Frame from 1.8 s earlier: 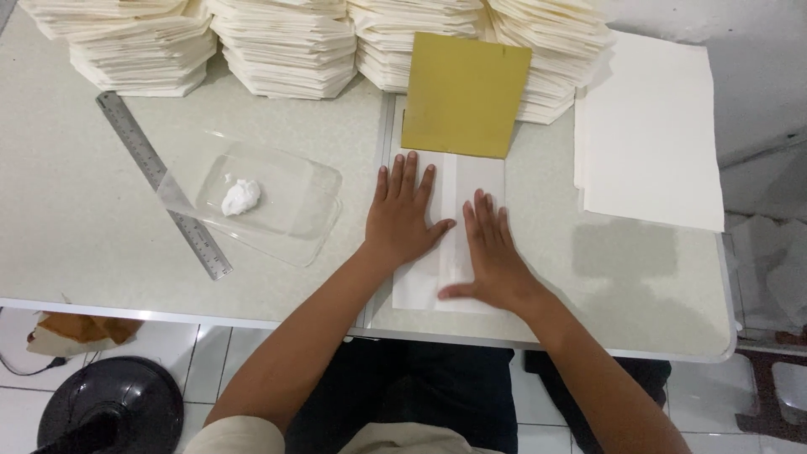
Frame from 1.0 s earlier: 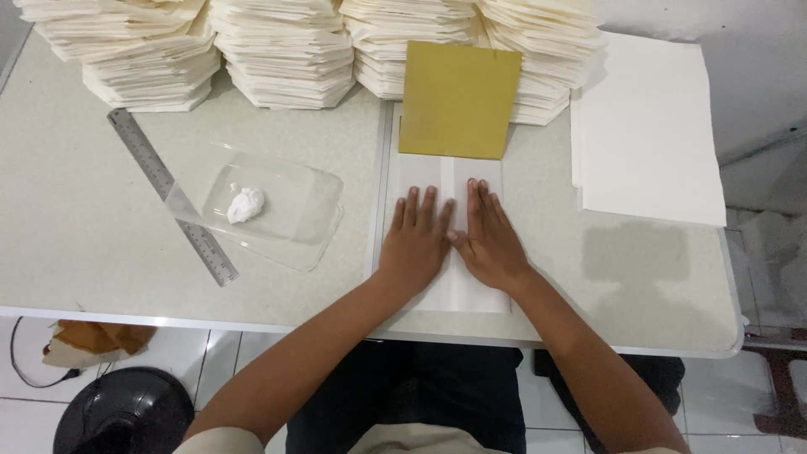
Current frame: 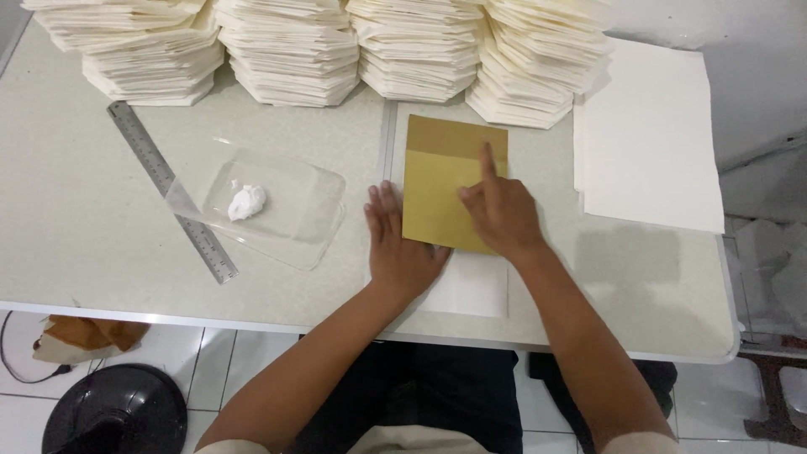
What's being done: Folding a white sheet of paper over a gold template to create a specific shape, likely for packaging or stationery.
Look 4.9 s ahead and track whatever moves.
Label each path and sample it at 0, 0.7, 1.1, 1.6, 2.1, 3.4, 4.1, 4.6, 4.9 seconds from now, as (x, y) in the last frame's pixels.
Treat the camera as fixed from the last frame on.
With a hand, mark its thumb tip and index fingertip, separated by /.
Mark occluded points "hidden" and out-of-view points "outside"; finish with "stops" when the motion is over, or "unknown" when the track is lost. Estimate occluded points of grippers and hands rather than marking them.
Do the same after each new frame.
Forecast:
white folded paper: (462, 275) (458, 278) (458, 277) (459, 279) (482, 264) (455, 261) (453, 256) stops
left hand: (456, 235)/(411, 194) (435, 312)/(439, 256) (428, 286)/(438, 266) (429, 265)/(434, 261) (436, 246)/(435, 228) (465, 209)/(449, 217) (448, 212)/(441, 216) (452, 198)/(441, 208) (452, 193)/(445, 212)
right hand: (460, 191)/(483, 143) (449, 194)/(451, 150) (453, 198)/(456, 154) (461, 194)/(461, 154) (476, 210)/(487, 160) (463, 228)/(478, 184) (467, 212)/(474, 177) (469, 197)/(480, 160) (474, 203)/(478, 169)

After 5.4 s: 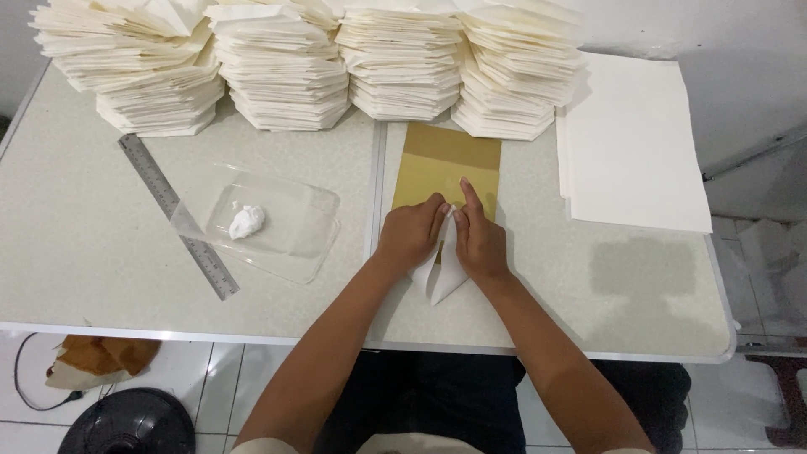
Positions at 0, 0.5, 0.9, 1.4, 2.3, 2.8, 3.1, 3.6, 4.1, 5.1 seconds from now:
left hand: (444, 207)/(438, 219) (446, 207)/(435, 215) (440, 205)/(428, 219) (428, 200)/(416, 220) (430, 202)/(420, 223) (441, 207)/(439, 220) (441, 212)/(437, 216) (441, 210)/(440, 214) (429, 206)/(424, 214) (443, 199)/(409, 178)
right hand: (463, 214)/(465, 182) (462, 209)/(467, 175) (465, 210)/(472, 176) (458, 246)/(473, 188) (465, 241)/(472, 192) (458, 219)/(470, 177) (463, 211)/(471, 174) (461, 205)/(467, 169) (467, 198)/(475, 172) (456, 202)/(481, 168)

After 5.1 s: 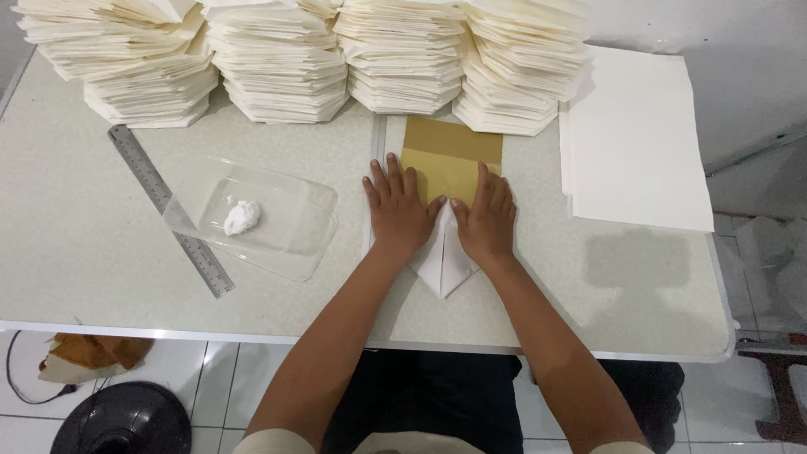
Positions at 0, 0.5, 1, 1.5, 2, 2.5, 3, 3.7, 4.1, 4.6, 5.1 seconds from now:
right hand: (456, 198)/(482, 164) (456, 199)/(483, 162) (480, 239)/(494, 201) (437, 295)/(480, 225) (442, 257)/(487, 196) (444, 218)/(490, 167) (449, 199)/(492, 164) (481, 258)/(509, 207) (457, 220)/(481, 170) (451, 202)/(465, 162) (445, 194)/(469, 160)

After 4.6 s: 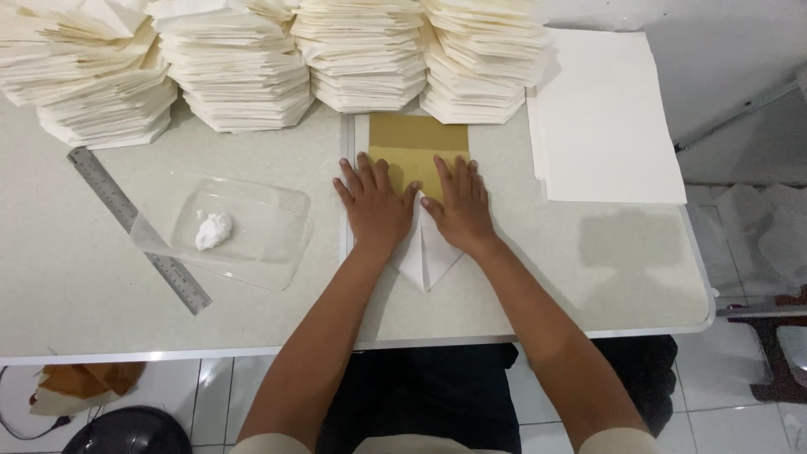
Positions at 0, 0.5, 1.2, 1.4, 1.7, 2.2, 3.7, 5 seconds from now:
white folded paper: (424, 243) (422, 245) (418, 245) (419, 245) (420, 246) (423, 239) (422, 276) (426, 243)
left hand: (416, 182)/(382, 167) (406, 195)/(381, 178) (420, 270)/(383, 213) (423, 289)/(392, 219) (426, 300)/(408, 217) (435, 246)/(416, 199) (418, 245)/(414, 202) (420, 238)/(405, 197)
right hand: (425, 197)/(436, 156) (419, 189)/(440, 154) (414, 188)/(439, 153) (414, 188)/(439, 152) (415, 187)/(441, 151) (438, 185)/(446, 152) (363, 203)/(331, 167) (432, 212)/(451, 154)

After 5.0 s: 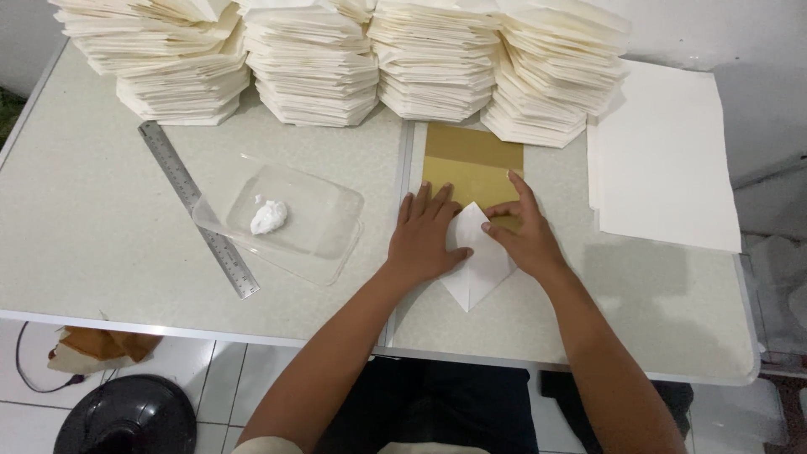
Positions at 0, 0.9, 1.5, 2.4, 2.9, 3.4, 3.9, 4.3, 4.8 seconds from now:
left hand: (470, 252)/(458, 209) (470, 252)/(458, 216) (471, 250)/(457, 219) (451, 233)/(449, 228) (449, 243)/(453, 238) (456, 253)/(457, 248) (452, 257)/(461, 251) (451, 258)/(462, 252) (453, 253)/(462, 232)
right hand: (485, 228)/(511, 172) (475, 232)/(471, 210) (487, 241)/(504, 191) (490, 239)/(496, 201) (494, 249)/(494, 215) (471, 246)/(489, 199) (468, 262)/(486, 192) (471, 250)/(499, 188) (486, 232)/(505, 188)

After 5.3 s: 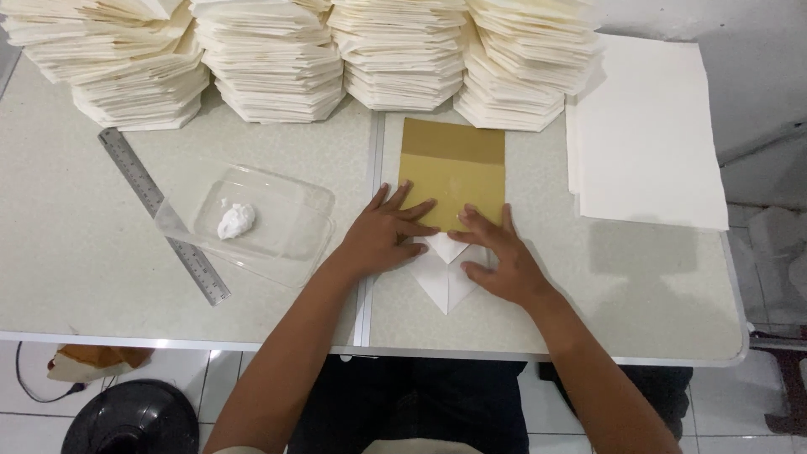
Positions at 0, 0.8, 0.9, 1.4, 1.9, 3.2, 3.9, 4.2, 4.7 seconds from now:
left hand: (427, 249)/(437, 232) (425, 251)/(432, 232) (426, 251)/(433, 232) (422, 250)/(422, 229) (416, 231)/(420, 216) (433, 261)/(435, 230) (428, 262)/(443, 231) (425, 261)/(442, 231) (431, 239)/(445, 214)
right hand: (461, 262)/(458, 214) (459, 272)/(442, 256) (458, 273)/(435, 259) (464, 279)/(442, 266) (468, 265)/(458, 236) (468, 267)/(451, 236) (464, 276)/(443, 254) (485, 280)/(476, 239) (470, 288)/(469, 239)

